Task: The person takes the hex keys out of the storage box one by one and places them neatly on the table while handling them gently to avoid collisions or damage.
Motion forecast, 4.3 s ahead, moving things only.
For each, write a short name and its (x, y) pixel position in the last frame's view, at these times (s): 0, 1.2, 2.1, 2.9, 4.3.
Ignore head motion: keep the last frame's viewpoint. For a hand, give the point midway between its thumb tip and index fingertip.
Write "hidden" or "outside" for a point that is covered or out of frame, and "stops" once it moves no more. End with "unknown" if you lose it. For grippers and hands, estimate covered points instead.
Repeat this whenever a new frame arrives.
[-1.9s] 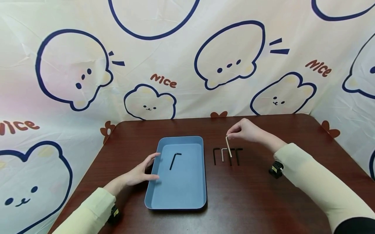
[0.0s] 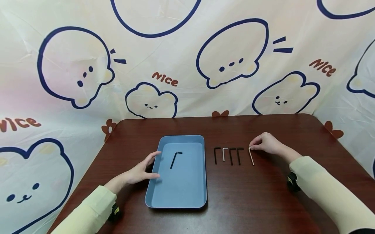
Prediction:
right hand: (246, 148) (242, 149) (230, 141) (205, 138) (173, 149)

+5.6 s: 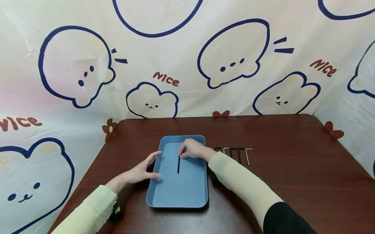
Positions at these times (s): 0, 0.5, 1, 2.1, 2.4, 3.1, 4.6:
black hex key: (179, 164) (178, 165) (177, 163) (191, 154) (197, 154) (223, 148) (257, 152)
right hand: (176, 157) (176, 157) (175, 156) (186, 146) (191, 146) (218, 140) (254, 144)

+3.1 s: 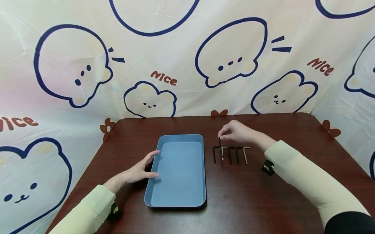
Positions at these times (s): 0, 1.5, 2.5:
black hex key: (221, 147) (255, 150) hidden
right hand: (216, 139) (252, 143) unknown

